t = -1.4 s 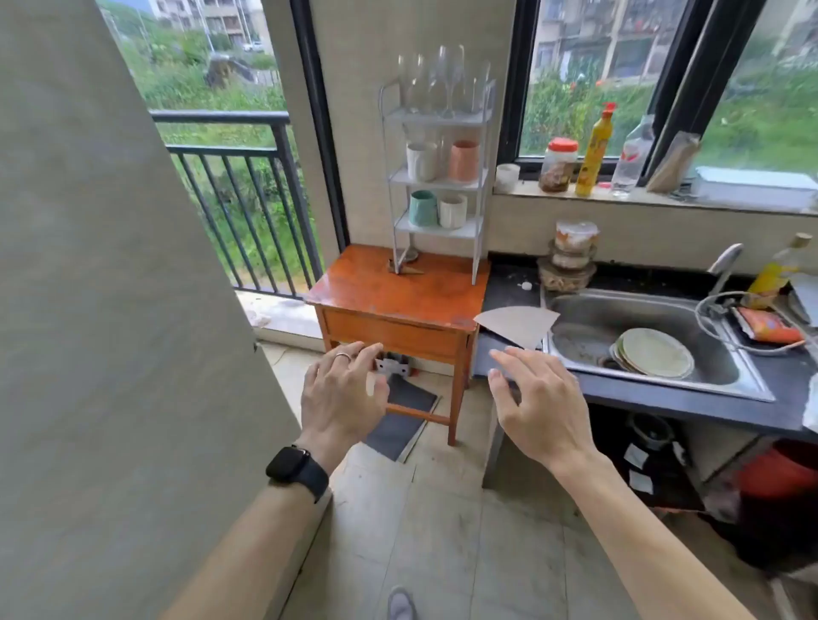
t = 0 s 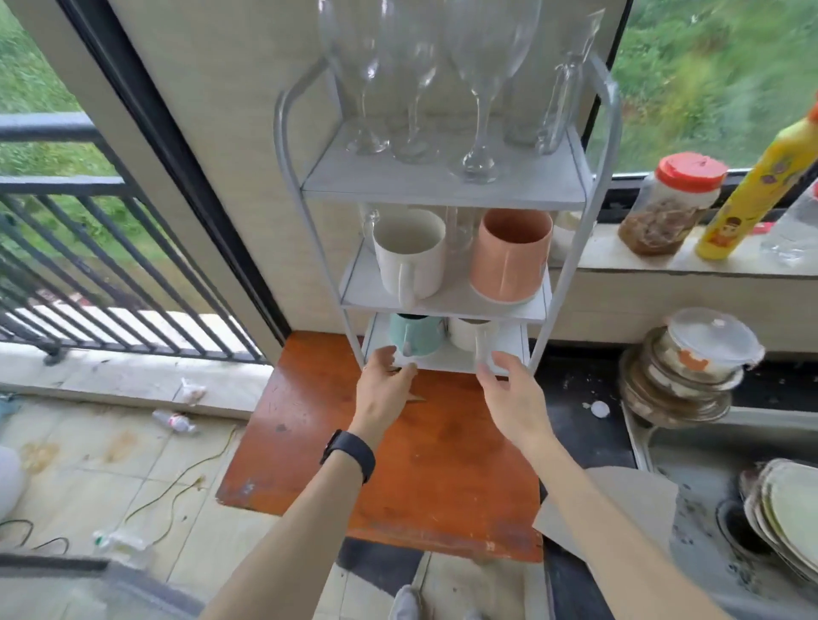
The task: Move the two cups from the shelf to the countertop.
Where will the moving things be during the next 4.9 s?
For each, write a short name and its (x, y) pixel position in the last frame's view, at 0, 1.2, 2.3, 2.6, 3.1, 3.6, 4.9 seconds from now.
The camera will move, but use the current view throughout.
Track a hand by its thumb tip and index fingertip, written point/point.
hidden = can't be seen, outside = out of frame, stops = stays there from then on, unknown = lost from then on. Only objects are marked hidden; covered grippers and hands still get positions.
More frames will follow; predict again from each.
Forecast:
teal mug: (417, 332) (411, 361) hidden hidden hidden hidden hidden
white mug: (472, 334) (474, 372) hidden hidden hidden hidden hidden
left hand: (412, 362)/(397, 346) (404, 369)/(409, 394) unknown
right hand: (479, 363)/(490, 351) (489, 398)/(475, 424) unknown

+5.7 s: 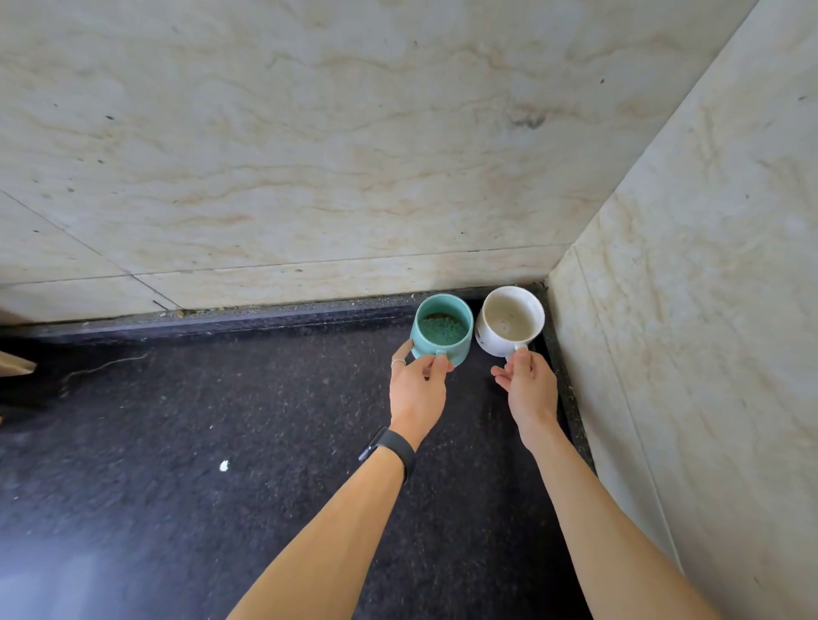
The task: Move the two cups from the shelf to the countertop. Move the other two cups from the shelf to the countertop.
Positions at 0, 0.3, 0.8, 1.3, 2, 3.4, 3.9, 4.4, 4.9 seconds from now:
left hand: (442, 359)/(450, 368) (450, 357)/(460, 367) (451, 354)/(460, 369) (456, 362)/(450, 369) outside unknown
right hand: (523, 351)/(507, 369) (527, 350)/(510, 365) (524, 347)/(504, 364) (530, 358)/(527, 361) (65, 619)/(84, 551) unknown

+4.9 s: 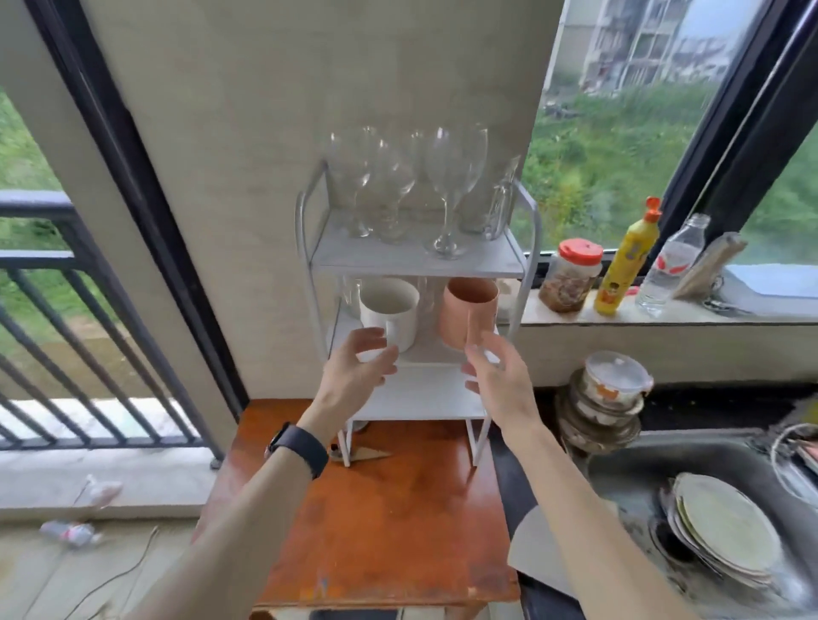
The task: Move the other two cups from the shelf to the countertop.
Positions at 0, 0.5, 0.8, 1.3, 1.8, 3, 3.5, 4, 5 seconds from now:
white mug: (389, 313) (388, 309) (389, 313) (402, 377) (650, 584) hidden hidden hidden hidden
salmon pink mug: (468, 312) (468, 310) (468, 315) (484, 404) outside hidden hidden hidden hidden
left hand: (397, 345)/(384, 332) (394, 318)/(409, 329) (389, 326)/(404, 342) (389, 406)/(400, 434) (631, 612)/outside unknown
right hand: (469, 343)/(472, 331) (471, 311)/(456, 327) (471, 318)/(455, 330) (497, 437)/(479, 450) outside unknown

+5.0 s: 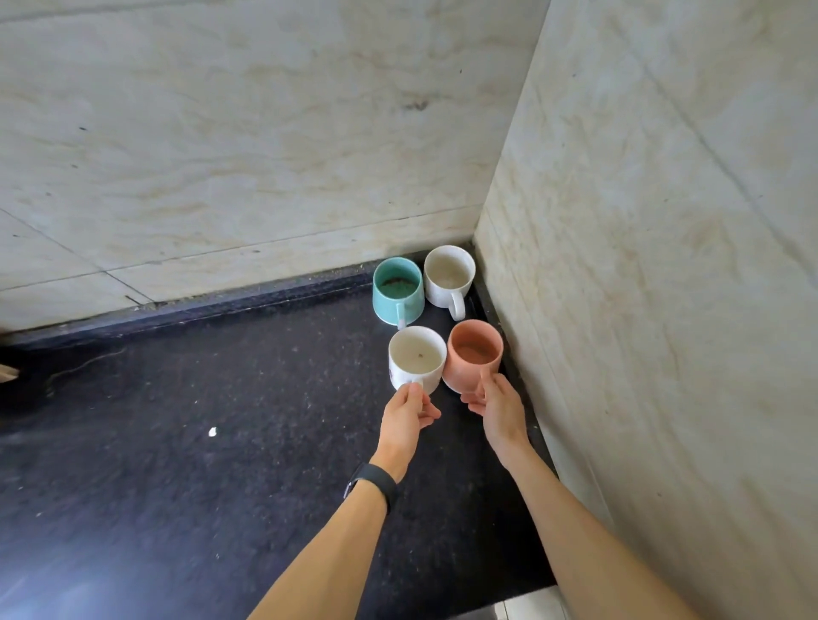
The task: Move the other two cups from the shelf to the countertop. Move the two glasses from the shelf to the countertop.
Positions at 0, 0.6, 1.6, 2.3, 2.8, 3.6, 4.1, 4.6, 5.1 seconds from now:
left hand: (411, 387)/(428, 406) (418, 387)/(436, 399) (382, 413)/(358, 398) unknown
right hand: (487, 371)/(475, 390) (480, 373)/(474, 375) (455, 397)/(456, 416) unknown

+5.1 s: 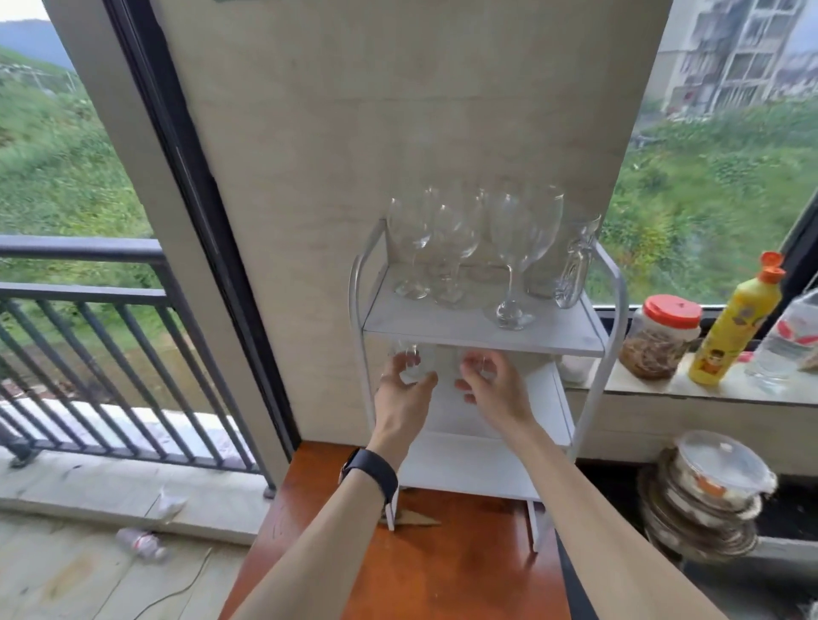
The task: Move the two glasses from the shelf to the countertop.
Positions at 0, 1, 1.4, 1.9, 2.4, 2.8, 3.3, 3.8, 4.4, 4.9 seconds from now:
ribbed glass cup: (410, 360) (420, 371) (473, 438) outside hidden hidden hidden hidden hidden hidden
smooth clear glass cup: (478, 368) (491, 388) (544, 481) outside hidden hidden hidden hidden hidden hidden
left hand: (434, 375)/(422, 358) (419, 383)/(435, 407) (465, 469)/(479, 505) outside unknown
right hand: (462, 364)/(465, 361) (498, 383)/(493, 420) (563, 504)/(554, 551) outside unknown

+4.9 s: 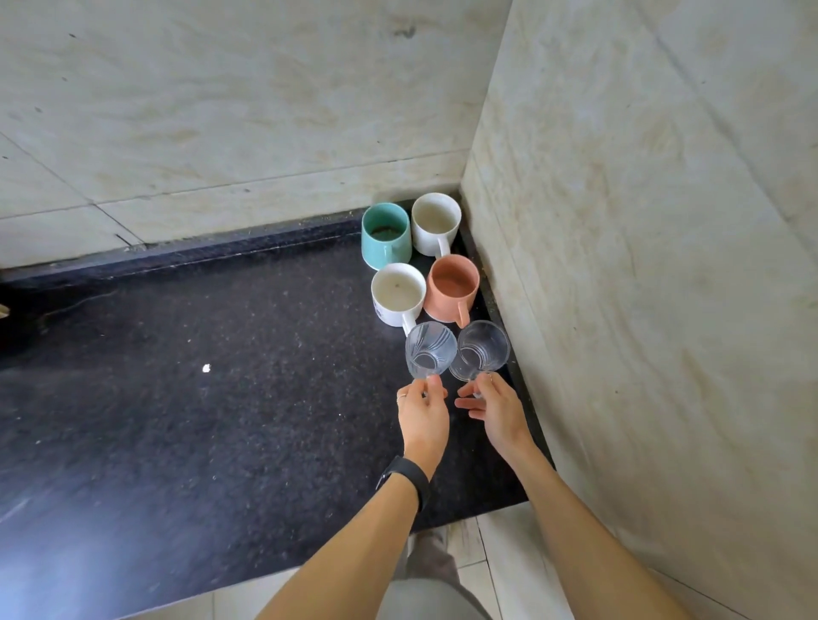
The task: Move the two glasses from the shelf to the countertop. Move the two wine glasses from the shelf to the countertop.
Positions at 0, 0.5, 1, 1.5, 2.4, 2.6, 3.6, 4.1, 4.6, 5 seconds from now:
left hand: (432, 377)/(444, 392) (434, 379)/(448, 393) (443, 386)/(437, 395) (196, 388)/(177, 343) unknown
right hand: (480, 378)/(465, 395) (486, 373)/(476, 383) (490, 375)/(493, 371) (282, 344)/(275, 320) unknown

